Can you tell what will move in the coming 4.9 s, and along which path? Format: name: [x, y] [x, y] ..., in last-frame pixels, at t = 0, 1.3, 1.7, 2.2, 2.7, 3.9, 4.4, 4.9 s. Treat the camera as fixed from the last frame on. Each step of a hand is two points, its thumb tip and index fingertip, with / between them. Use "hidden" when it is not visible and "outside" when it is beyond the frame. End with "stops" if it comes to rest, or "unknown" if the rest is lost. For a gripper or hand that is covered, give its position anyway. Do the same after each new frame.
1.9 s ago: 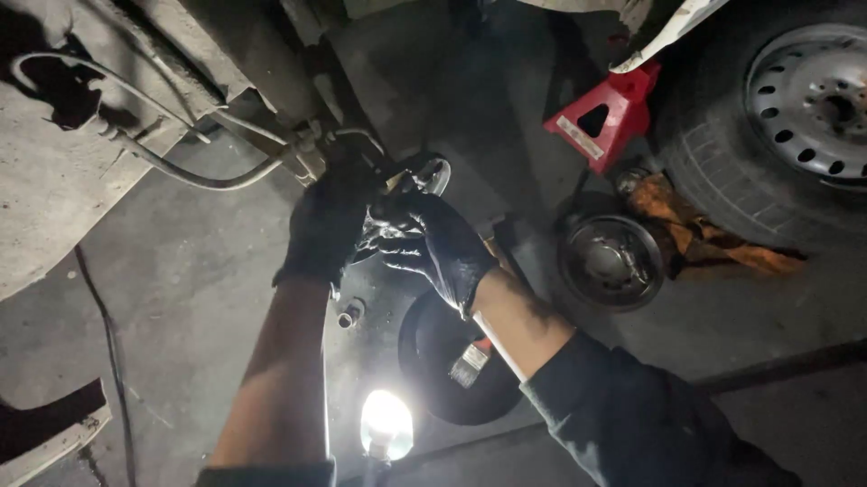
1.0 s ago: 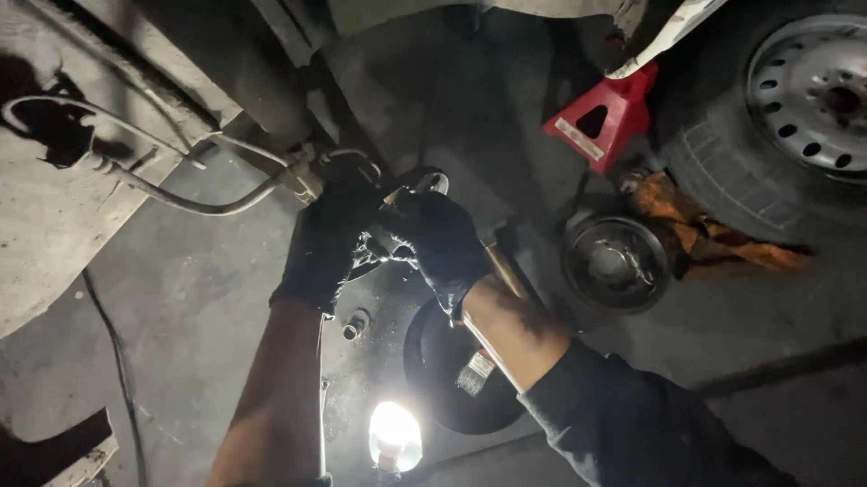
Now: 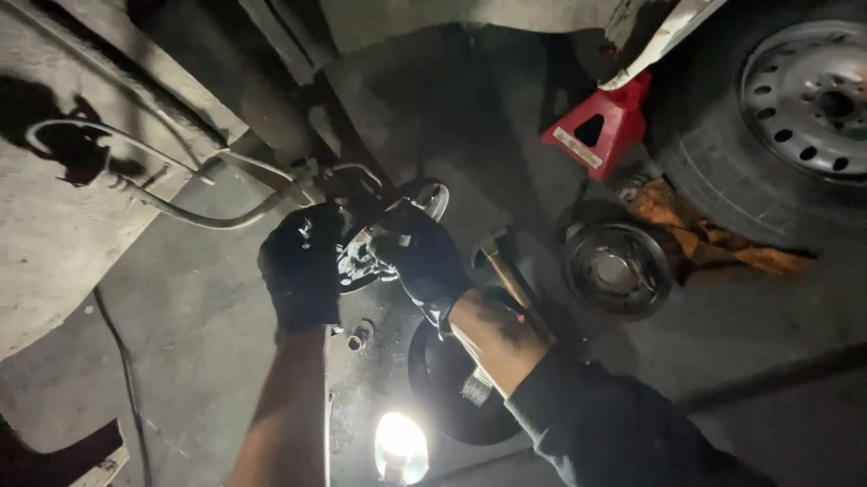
metal brake wheel cylinder: [392, 239] [406, 253] [399, 268] hidden hidden [349, 283] hidden hidden
left hand: [315, 222]/[323, 206] [335, 202]/[319, 188] [309, 241]/[293, 232] [306, 243]/[294, 240] [337, 257]/[334, 259] [357, 282]/[311, 279] [359, 286]/[333, 271] [370, 244]/[366, 242]
right hand: [373, 245]/[375, 228] [391, 247]/[396, 238] [389, 255]/[401, 245] [421, 312]/[417, 297] [390, 266]/[393, 227] [317, 289]/[317, 271] [361, 245]/[364, 245] [391, 224]/[389, 217]

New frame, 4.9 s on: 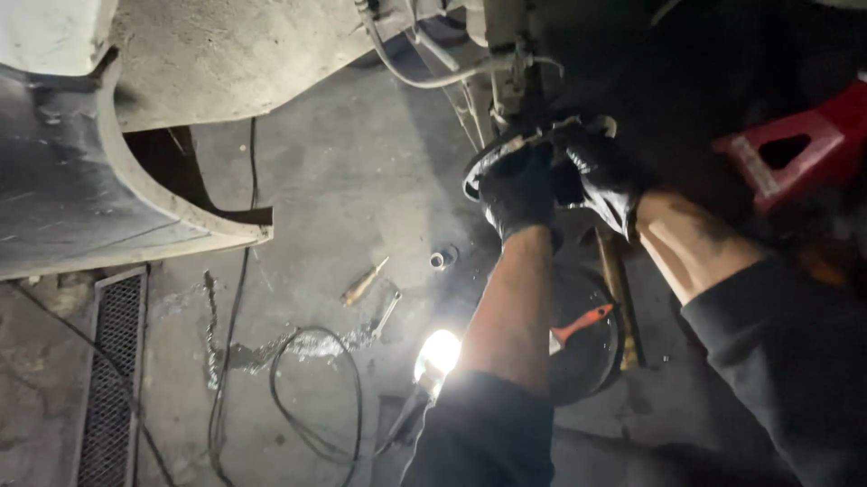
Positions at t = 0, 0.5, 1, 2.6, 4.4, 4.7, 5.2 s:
left hand: [545, 146]/[535, 148] [529, 151]/[522, 155] [534, 160]/[528, 141] [525, 188]/[529, 159] [507, 176]/[521, 158] [543, 180]/[511, 159] [548, 160]/[533, 129]
right hand: [558, 146]/[555, 142] [619, 149]/[614, 142] [685, 189]/[675, 183] [530, 150]/[518, 146] [541, 152]/[542, 141] [550, 145]/[537, 145] [540, 164]/[541, 131]

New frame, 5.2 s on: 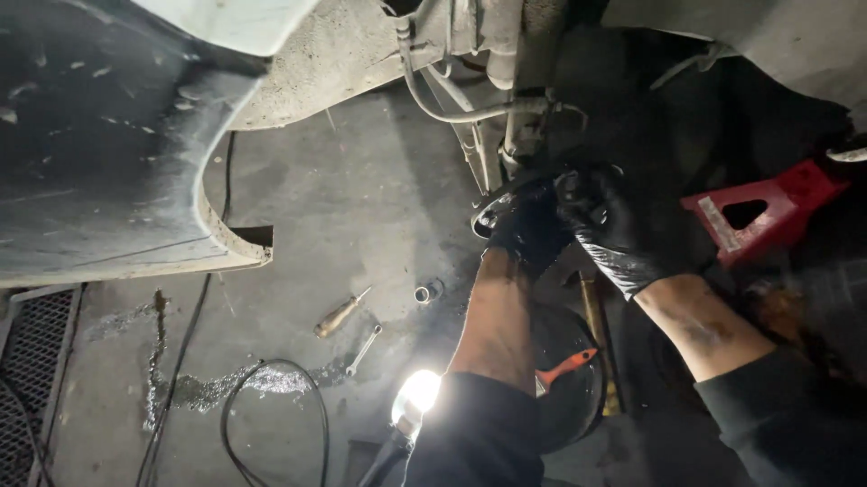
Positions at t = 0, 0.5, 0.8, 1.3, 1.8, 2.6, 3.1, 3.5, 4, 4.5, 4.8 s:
metal brake wheel cylinder: hidden hidden hidden hidden [587, 204] [573, 201] [567, 205] [570, 206] [579, 208] stops
left hand: [560, 202]/[549, 172] [551, 189]/[556, 171] [545, 197]/[545, 181] [548, 168]/[541, 161] [544, 168]/[540, 159] [552, 189]/[564, 161] [541, 200]/[553, 176] [550, 209]/[561, 165] [546, 206]/[554, 164] [563, 208]/[557, 164] [549, 197]/[543, 178]
right hand: [565, 205]/[569, 176] [581, 209]/[613, 172] [557, 219]/[566, 186] [580, 208]/[588, 191] [582, 207]/[580, 193] [597, 188]/[591, 180] [594, 188]/[598, 180] [585, 201]/[583, 183] [560, 218]/[572, 192] [555, 222]/[592, 180] [558, 223]/[583, 181]

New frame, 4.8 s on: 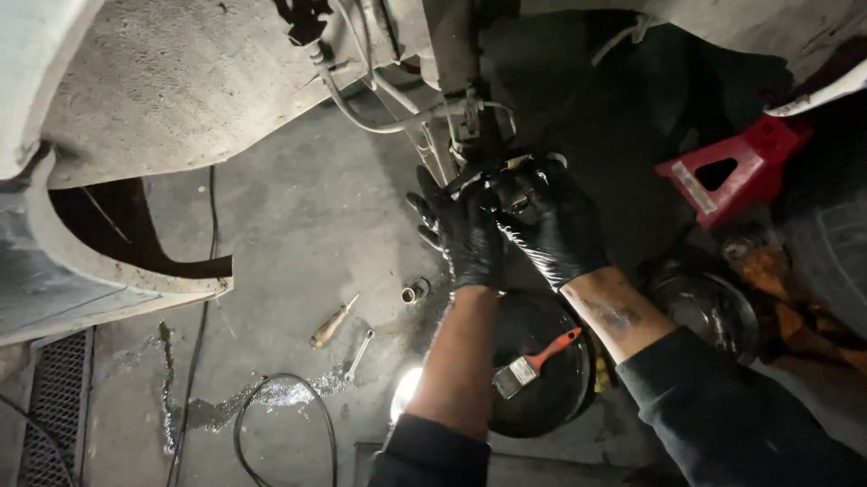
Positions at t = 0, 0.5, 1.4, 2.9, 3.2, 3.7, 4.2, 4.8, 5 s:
metal brake wheel cylinder: [522, 202] [526, 202] [501, 195] hidden hidden hidden [512, 177] [501, 194] [508, 187]
left hand: [486, 192]/[483, 172] [463, 185]/[475, 168] [470, 202]/[468, 199] [506, 184]/[496, 170] [495, 171]/[495, 170] [512, 187]/[502, 166] [498, 199]/[469, 179] [502, 194]/[485, 161] [505, 193]/[492, 159]
right hand: [500, 216]/[514, 172] [500, 207]/[505, 175] [501, 183]/[504, 172] [623, 244]/[623, 221] [641, 264]/[643, 238] [514, 192]/[512, 159] [512, 196]/[511, 159] [513, 176]/[503, 152] [517, 174]/[507, 150]

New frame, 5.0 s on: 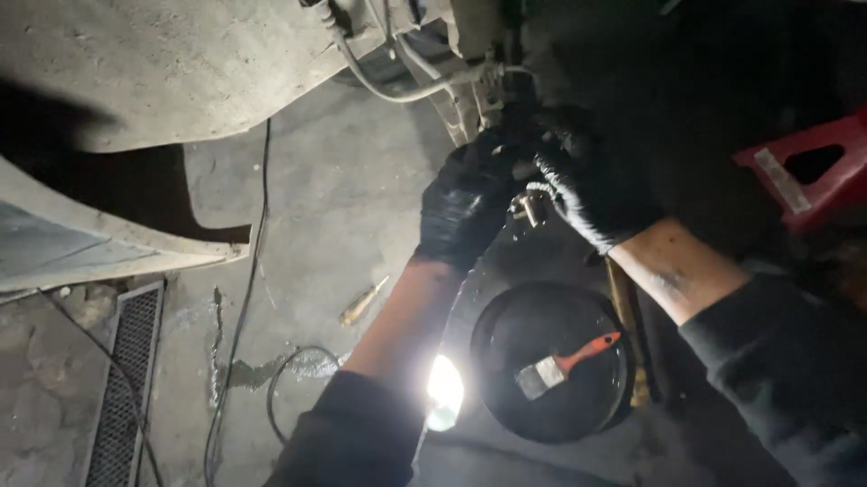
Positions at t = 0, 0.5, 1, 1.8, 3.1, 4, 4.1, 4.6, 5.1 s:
metal brake wheel cylinder: [528, 166] [521, 169] [521, 174] [508, 187] [513, 247] [522, 211] [523, 207] [528, 188] [523, 186]
left hand: [525, 173]/[512, 137] [507, 183]/[514, 134] [523, 179]/[527, 136] [525, 170]/[512, 115] unknown
right hand: [537, 152]/[529, 127] [539, 173]/[536, 133] [538, 180]/[555, 130] [569, 152]/[573, 95] [563, 109]/[583, 59] [539, 70]/[558, 67] [566, 61]/[566, 64] [581, 82]/[579, 76] [623, 192]/[657, 130]

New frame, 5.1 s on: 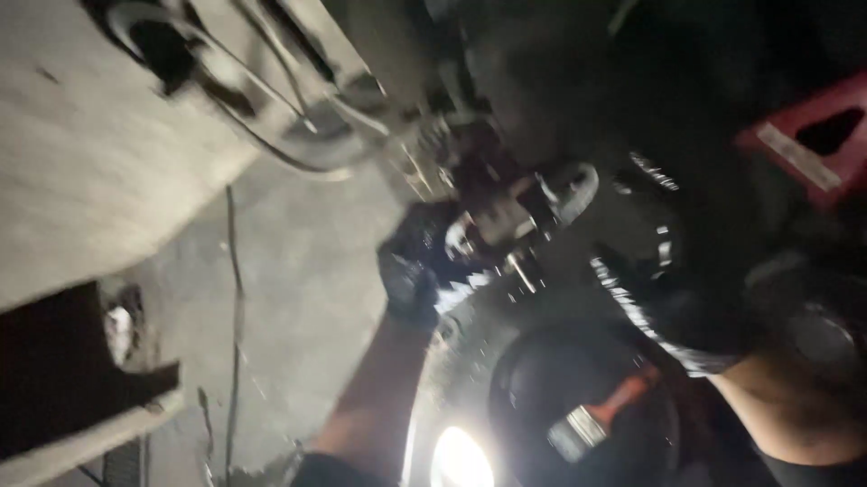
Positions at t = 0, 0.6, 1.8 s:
metal brake wheel cylinder: [499, 221] [450, 178] [503, 164]
left hand: [502, 235]/[459, 194] [433, 215]/[466, 208] outside/[437, 480]
right hand: [590, 261]/[613, 188] [816, 464]/[814, 444] [827, 457]/[803, 437]

